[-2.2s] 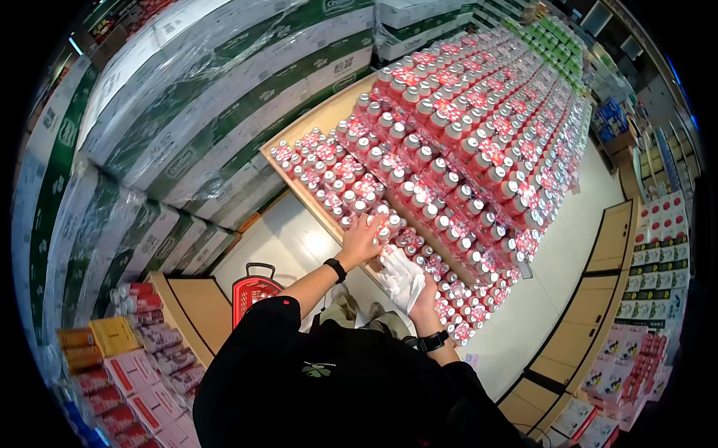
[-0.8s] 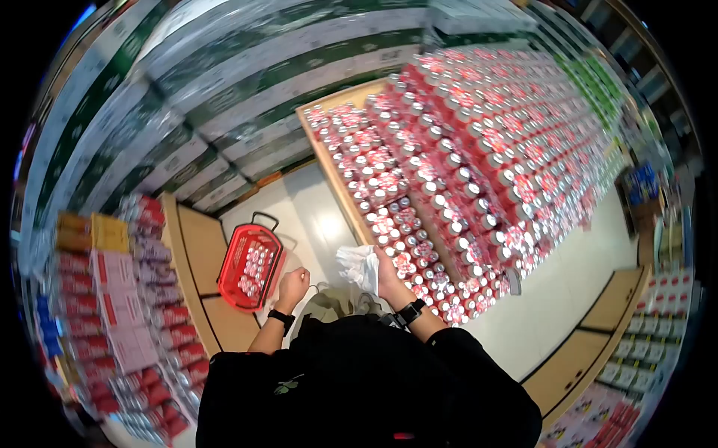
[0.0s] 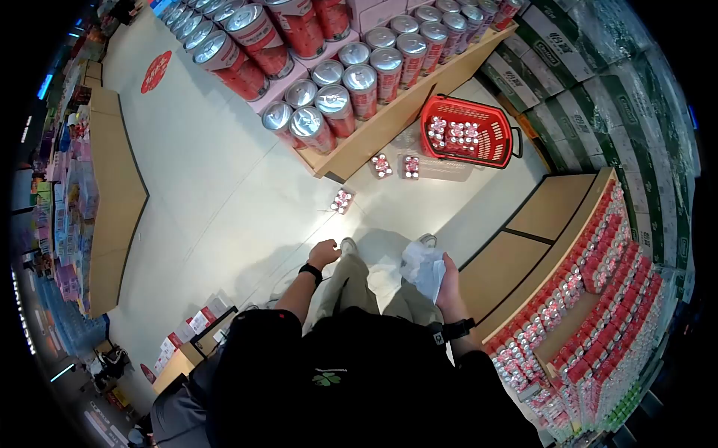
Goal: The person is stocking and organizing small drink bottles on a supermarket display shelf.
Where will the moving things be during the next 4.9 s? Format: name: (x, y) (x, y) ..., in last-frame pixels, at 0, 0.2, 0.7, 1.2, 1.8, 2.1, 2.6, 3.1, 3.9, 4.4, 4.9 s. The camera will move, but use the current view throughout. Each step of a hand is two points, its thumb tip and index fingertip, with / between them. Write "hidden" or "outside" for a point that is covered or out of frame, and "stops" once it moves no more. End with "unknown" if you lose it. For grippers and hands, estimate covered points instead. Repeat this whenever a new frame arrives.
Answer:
white wiping cloth: (423, 269) (395, 259) (403, 239) (442, 234) (598, 191) (622, 162) (607, 204) (629, 217) (579, 319) (577, 318) (574, 298)
six-pack of small red bottles: (342, 202) (342, 202) (345, 189) (350, 200) (591, 178) (625, 181) (619, 167) (640, 250) (621, 275) (619, 272) (610, 291)
left hand: (344, 247)/(339, 242) (337, 234)/(331, 224) (355, 197)/(340, 185) (352, 211)/(337, 194) (566, 200)/(569, 162) (606, 195)/(616, 148) (603, 187)/(599, 130) (624, 265)/(636, 219) (598, 287)/(613, 275) (589, 280)/(605, 275) (571, 263)/(572, 258)
right hand: (451, 250)/(430, 245) (418, 244)/(400, 242) (416, 234)/(405, 232) (458, 233)/(439, 233) (601, 200)/(590, 187) (633, 190)/(622, 160) (627, 176)/(612, 151) (636, 238)/(629, 216) (590, 324)/(589, 307) (589, 321)/(588, 304) (590, 291)/(585, 281)

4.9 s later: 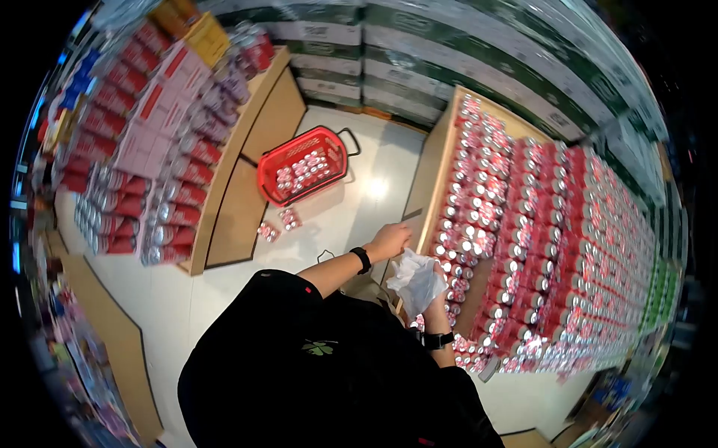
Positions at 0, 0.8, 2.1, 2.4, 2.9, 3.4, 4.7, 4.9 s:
white wiping cloth: (416, 281) (284, 322) (292, 273) (309, 269) (296, 277) (199, 261) (476, 304) (455, 297)
six-pack of small red bottles: (267, 232) (267, 232) (267, 232) (268, 231) (232, 279) (172, 283) (483, 269) (502, 253)
left hand: (411, 241)/(412, 235) (265, 309)/(270, 308) (270, 238)/(259, 239) (278, 230)/(262, 231) (242, 286)/(233, 266) (193, 288)/(170, 252) (453, 275)/(485, 257) (473, 270)/(499, 260)
right hand: (443, 260)/(421, 256) (289, 293)/(272, 297) (305, 259)/(293, 261) (319, 258)/(308, 258) (305, 257)/(291, 256) (199, 247)/(191, 234) (497, 310)/(492, 288) (482, 305)/(473, 285)

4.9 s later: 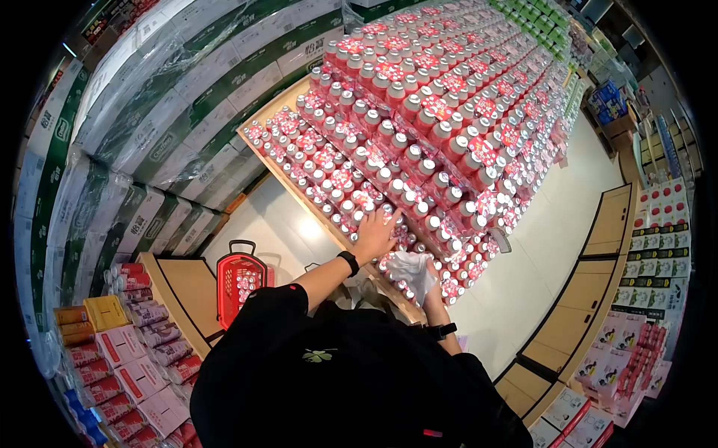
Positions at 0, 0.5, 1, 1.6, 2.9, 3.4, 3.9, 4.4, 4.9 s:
white wiping cloth: (409, 273) (403, 265) (376, 299) (334, 341) (332, 354) (288, 363) (375, 321) (408, 303) (412, 308)
six-pack of small red bottles: (292, 337) (292, 337) (292, 337) (292, 337) (278, 378) (282, 379) (346, 319) (386, 290) (414, 261)
left hand: (398, 238)/(403, 210) (382, 242)/(394, 235) (336, 310)/(331, 300) (302, 360)/(301, 357) (283, 379)/(265, 372) (284, 395)/(262, 361) (358, 345)/(335, 300) (398, 313)/(375, 266) (422, 279)/(414, 237)
right hand: (433, 252)/(410, 249) (418, 242)/(398, 246) (369, 273)/(354, 287) (334, 317)/(323, 325) (333, 342)/(327, 340) (298, 353)/(277, 351) (369, 290)/(341, 292) (405, 266)/(378, 267) (420, 279)/(407, 285)

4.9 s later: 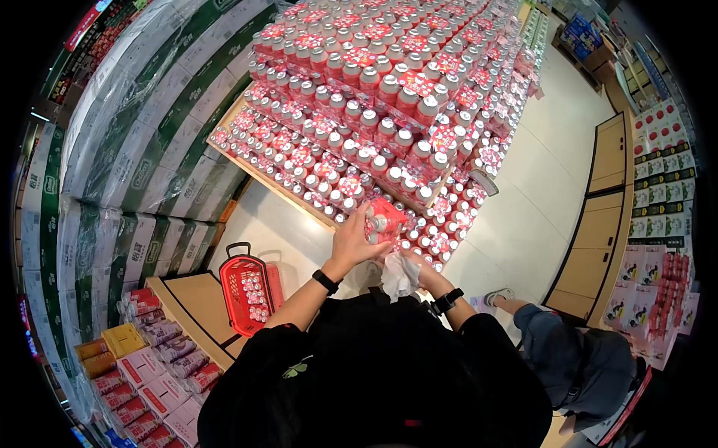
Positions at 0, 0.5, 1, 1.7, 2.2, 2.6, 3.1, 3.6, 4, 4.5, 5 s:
white wiping cloth: (398, 276) (386, 242) (381, 265) (323, 318) (325, 347) (304, 338) (250, 337) (271, 343) (300, 351) (320, 387) (404, 297)
six-pack of small red bottles: (384, 224) (380, 211) (374, 212) stops
six-pack of small red bottles: (266, 323) (266, 323) (266, 323) (266, 323) (265, 321) (266, 324) (243, 340) (255, 352) (266, 356) (308, 373) (371, 293)
left hand: (394, 241)/(374, 198) (378, 222)/(370, 216) (348, 266)/(343, 258) (284, 335)/(283, 335) (271, 314)/(259, 323) (269, 318)/(260, 323) (248, 341)/(234, 336) (256, 374)/(215, 364) (280, 370)/(239, 365) (314, 389)/(301, 381) (377, 311)/(373, 283)
right hand: (401, 243)/(388, 252) (393, 210)/(385, 212) (384, 241)/(378, 241) (316, 305)/(311, 304) (323, 340)/(326, 338) (302, 331)/(304, 329) (242, 324)/(241, 326) (234, 314)/(228, 329) (261, 328)/(253, 341) (290, 331)/(277, 349) (419, 275)/(400, 273)

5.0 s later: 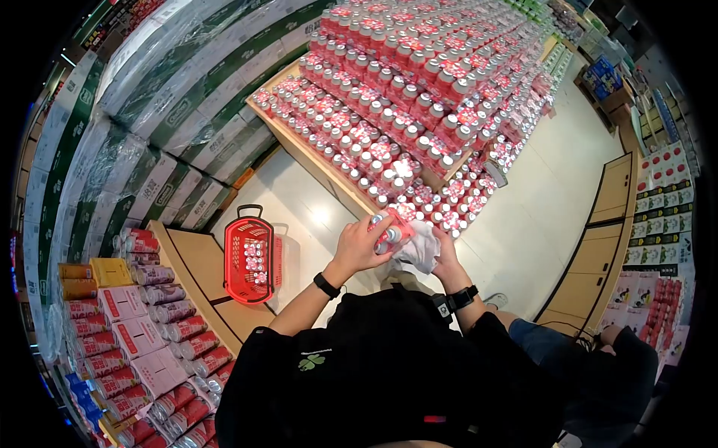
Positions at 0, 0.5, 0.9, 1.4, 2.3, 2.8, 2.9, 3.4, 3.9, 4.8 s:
white wiping cloth: (418, 246) (431, 228) (421, 224) (388, 247) (300, 280) (293, 274) (291, 270) (288, 265) (313, 224) (450, 227)
six-pack of small red bottles: (392, 230) (429, 186) (423, 197) stops
six-pack of small red bottles: hidden hidden hidden hidden (264, 274) (259, 278) (254, 279) (294, 281) (311, 273) (440, 247)
left hand: (394, 249)/(397, 216) (433, 195)/(431, 169) (423, 220)/(413, 213) (359, 234)/(357, 231) (266, 268)/(252, 277) (257, 271)/(251, 280) (250, 276)/(244, 283) (292, 292)/(285, 272) (311, 303)/(292, 241) (458, 249)/(426, 230)
right hand: (435, 225)/(417, 222) (444, 207)/(432, 210) (427, 200)/(429, 204) (390, 232)/(385, 233) (300, 268)/(304, 270) (293, 263)/(299, 262) (291, 257)/(297, 258) (299, 283)/(292, 263) (335, 237)/(321, 219) (458, 233)/(449, 230)

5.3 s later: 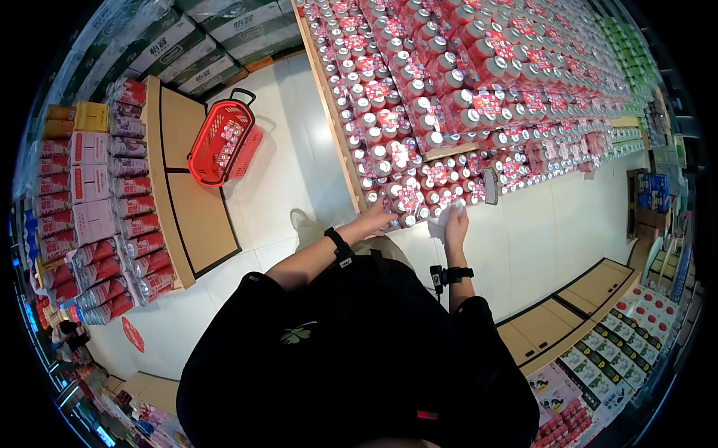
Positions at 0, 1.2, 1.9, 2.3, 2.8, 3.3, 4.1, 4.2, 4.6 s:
white wiping cloth: (445, 222) (391, 250) (247, 149) (265, 133) (259, 128) hidden hidden hidden (430, 190)
six-pack of small red bottles: (403, 199) (412, 167) hidden hidden hidden hidden hidden hidden hidden
six-pack of small red bottles: hidden (229, 138) (229, 138) (237, 139) (226, 133) (186, 122) (338, 201) (355, 207) (389, 218)
left hand: (399, 213)/(387, 190) (281, 178)/(289, 174) (212, 152)/(213, 154) (242, 132)/(229, 146) (229, 130)/(224, 133) (191, 136)/(198, 121) (343, 226)/(330, 179) (359, 236)/(343, 187) (393, 235)/(387, 190)
right hand: (454, 203)/(455, 195) (410, 220)/(401, 223) (250, 137)/(256, 115) (266, 128)/(275, 115) (262, 126)/(273, 111) (177, 124)/(193, 96) (363, 219)/(366, 195) (386, 220)/(387, 195) (462, 189)/(465, 169)

